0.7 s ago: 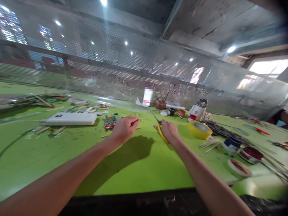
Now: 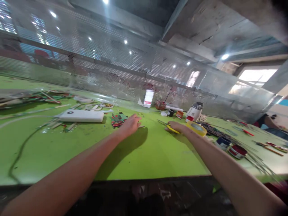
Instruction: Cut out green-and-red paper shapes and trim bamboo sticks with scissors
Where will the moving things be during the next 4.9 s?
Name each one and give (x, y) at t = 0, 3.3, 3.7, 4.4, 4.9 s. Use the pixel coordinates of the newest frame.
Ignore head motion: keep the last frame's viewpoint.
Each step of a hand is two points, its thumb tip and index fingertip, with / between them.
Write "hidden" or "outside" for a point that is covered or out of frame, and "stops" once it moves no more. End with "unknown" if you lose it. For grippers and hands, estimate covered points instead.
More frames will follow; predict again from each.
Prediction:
scissors with yellow and red handles: (170, 127) (169, 129) (169, 129) (166, 130) (159, 124)
thin bamboo stick: hidden (196, 98) (138, 118) (139, 113) (139, 111)
left hand: (139, 123)/(141, 121) (146, 124)/(147, 123) (139, 115)/(141, 115) (140, 115)/(141, 117) (138, 114)/(139, 117)
right hand: (166, 128)/(167, 126) (194, 102)/(195, 100) (140, 137)/(139, 128) (169, 133)/(165, 124) (154, 124)/(151, 119)

